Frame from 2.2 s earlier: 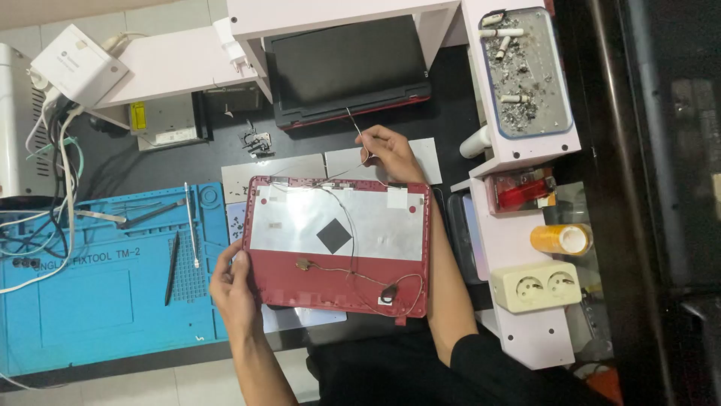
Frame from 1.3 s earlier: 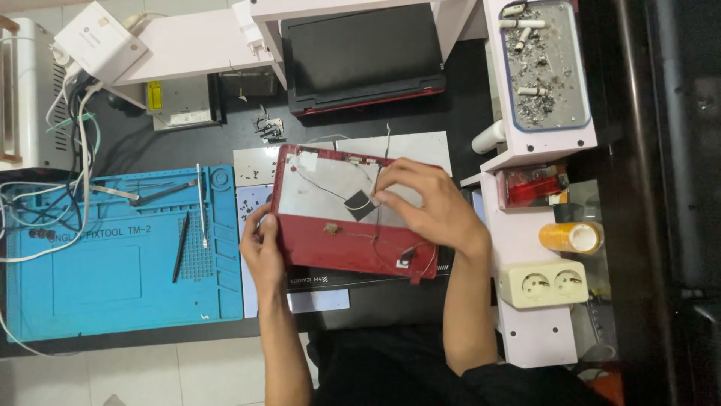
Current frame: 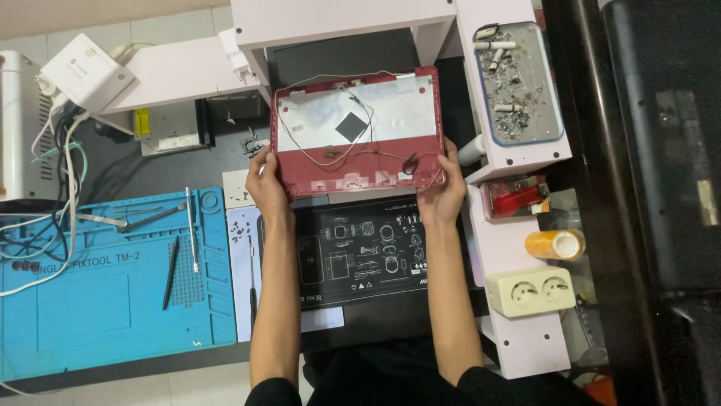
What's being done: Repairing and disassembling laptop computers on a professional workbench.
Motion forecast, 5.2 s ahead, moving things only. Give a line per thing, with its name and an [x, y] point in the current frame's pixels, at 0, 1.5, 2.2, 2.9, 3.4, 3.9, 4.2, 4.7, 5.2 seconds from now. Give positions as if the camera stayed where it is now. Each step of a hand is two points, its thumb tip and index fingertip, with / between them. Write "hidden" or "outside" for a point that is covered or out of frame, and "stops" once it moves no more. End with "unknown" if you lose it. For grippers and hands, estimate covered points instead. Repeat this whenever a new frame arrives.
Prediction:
red laptop lid cover with foil and wires: [358, 133] [353, 103] [353, 101] [358, 100] [358, 99] [366, 97] [369, 96] [368, 100] [368, 102]
red and black laptop body: [341, 56] [341, 56] [341, 56] [379, 141] [379, 146] [391, 144] [395, 142] [389, 145] [386, 149]
left hand: [270, 154]/[274, 147] [287, 141]/[278, 138] [277, 137]/[274, 134] [278, 130]/[279, 133] [283, 127]/[288, 138] [285, 126]/[286, 129] [288, 125]/[281, 117] [288, 124]/[288, 126] [300, 119]/[287, 127]
right hand: [441, 157]/[438, 134] [430, 114]/[435, 107] [436, 103]/[422, 109] [443, 109]/[426, 114] [440, 111]/[430, 115] [447, 111]/[438, 106] [452, 111]/[442, 106] [452, 116]/[443, 106] [445, 110]/[437, 111]

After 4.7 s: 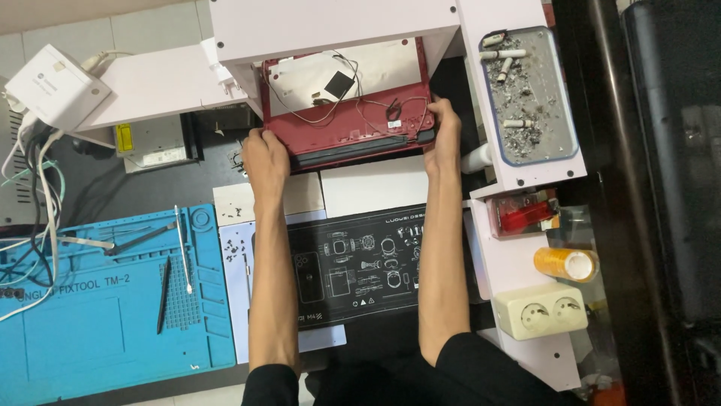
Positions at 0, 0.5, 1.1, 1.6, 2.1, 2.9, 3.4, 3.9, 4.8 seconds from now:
red laptop lid cover with foil and wires: [346, 96] [345, 98] [348, 103] [346, 107] [343, 111] [345, 110] [348, 109] [349, 116] [368, 308]
red and black laptop body: [354, 150] [354, 154] [354, 163] [355, 160] [355, 163] [354, 171] [354, 174] [352, 172] [363, 358]
left hand: [266, 131]/[267, 132] [278, 124]/[266, 133] [277, 128]/[273, 137] [279, 134]/[271, 143] [277, 134]/[266, 144] [277, 142]/[272, 153] [276, 144]/[270, 157] [275, 150]/[271, 163] [282, 322]/[263, 316]
right hand: [436, 103]/[425, 93] [427, 97]/[419, 99] [425, 105]/[427, 97] [425, 100]/[422, 95] [424, 104]/[417, 98] [424, 109]/[423, 96] [426, 112]/[428, 99] [423, 101]/[425, 92] [450, 290]/[442, 271]

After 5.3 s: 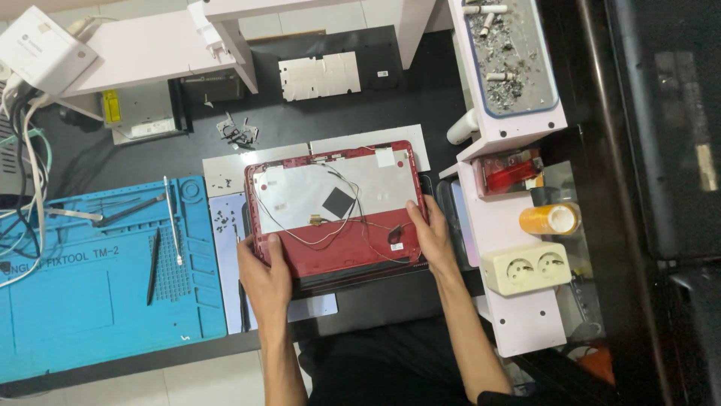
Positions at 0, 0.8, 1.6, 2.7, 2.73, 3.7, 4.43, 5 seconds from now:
red laptop lid cover with foil and wires: [336, 211] [329, 208] [293, 254] [293, 254] [293, 254] [304, 257] [303, 254] [290, 234]
red and black laptop body: [347, 274] [347, 269] [331, 294] [331, 294] [331, 294] [331, 295] [331, 295] [319, 275]
silver and black laptop keyboard panel: [338, 73] [338, 73] [288, 93] [298, 218] [302, 224] [310, 233] [307, 233] [293, 215]
left hand: [272, 235]/[257, 235] [278, 234]/[258, 233] [242, 124]/[230, 112] [244, 251]/[230, 236] [247, 254]/[233, 238] [253, 271]/[230, 258] [251, 267]/[233, 255] [245, 248]/[227, 238]
right hand: [410, 206]/[407, 199] [399, 208]/[414, 187] [336, 101]/[347, 79] [370, 216]/[383, 187] [373, 220]/[385, 192] [384, 227]/[399, 196] [388, 225]/[395, 193] [376, 201]/[382, 170]

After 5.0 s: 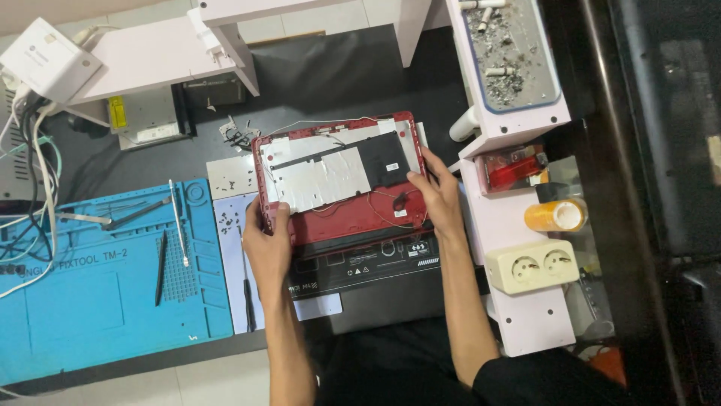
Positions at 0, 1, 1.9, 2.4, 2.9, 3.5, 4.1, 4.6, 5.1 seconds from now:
red laptop lid cover with foil and wires: [340, 186] [317, 150] [615, 367] stops
red and black laptop body: [353, 239] [338, 203] [497, 286] stops
silver and black laptop keyboard panel: [340, 173] [321, 136] [328, 129] stops
black laptop with stickers and orange latch: hidden hidden hidden outside outside [705, 285] [692, 295] [686, 288] [698, 305]
left hand: [283, 206]/[264, 196] [269, 171]/[247, 166] [285, 216]/[289, 217] [285, 201]/[314, 203] [658, 278]/[670, 232] outside outside outside outside
right hand: [413, 176]/[420, 149] [392, 127]/[405, 108] [353, 183]/[357, 195] [399, 182]/[370, 169] outside outside outside outside outside

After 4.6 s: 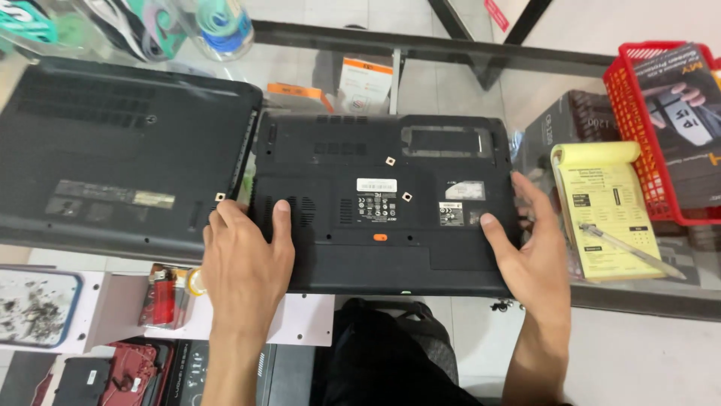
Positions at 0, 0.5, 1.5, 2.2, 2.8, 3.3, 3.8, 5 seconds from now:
red laptop lid cover with foil and wires: [118, 378] [118, 378] [118, 378] [118, 378] [118, 378] [118, 378] [118, 378] outside
red and black laptop body: [164, 374] [164, 374] [164, 374] [164, 374] [164, 374] [164, 374] [164, 374] outside
silver and black laptop keyboard panel: [81, 383] [81, 383] [81, 383] [81, 383] [81, 383] [81, 383] [81, 383] outside
black laptop with stickers and orange latch: [383, 203] [397, 199] [314, 230] outside outside outside outside outside
left hand: [283, 205]/[246, 218] [280, 213]/[233, 207] [164, 362]/[116, 351] outside outside outside outside outside
right hand: [485, 218]/[516, 177] [496, 224]/[521, 181] [421, 221]/[420, 159] [326, 359]/[296, 312] [360, 388]/[327, 338] [354, 392]/[324, 341] [356, 400]/[331, 344] [229, 354]/[245, 320]

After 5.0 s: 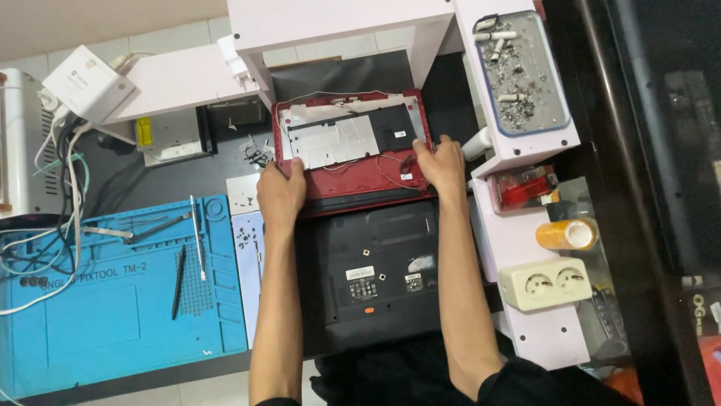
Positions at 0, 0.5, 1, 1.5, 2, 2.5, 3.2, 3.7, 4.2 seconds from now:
red laptop lid cover with foil and wires: [351, 147] [355, 146] [355, 144] [339, 161] [309, 205] [439, 255] outside outside outside
red and black laptop body: [360, 201] [368, 200] [368, 200] [359, 225] [333, 269] [450, 389] outside outside outside
silver and black laptop keyboard panel: [350, 136] [353, 134] [355, 132] [339, 150] [304, 194] [461, 236] hidden outside outside
left hand: [296, 159]/[282, 168] [301, 153]/[286, 170] [286, 153]/[285, 166] [283, 177]/[266, 193] [237, 229]/[239, 234] [272, 233]/[270, 231] unknown
right hand: [416, 143]/[445, 137] [415, 141]/[433, 140] [419, 139]/[435, 136] [409, 147]/[423, 144] [383, 182]/[391, 168] [715, 331]/[703, 242] outside outside outside

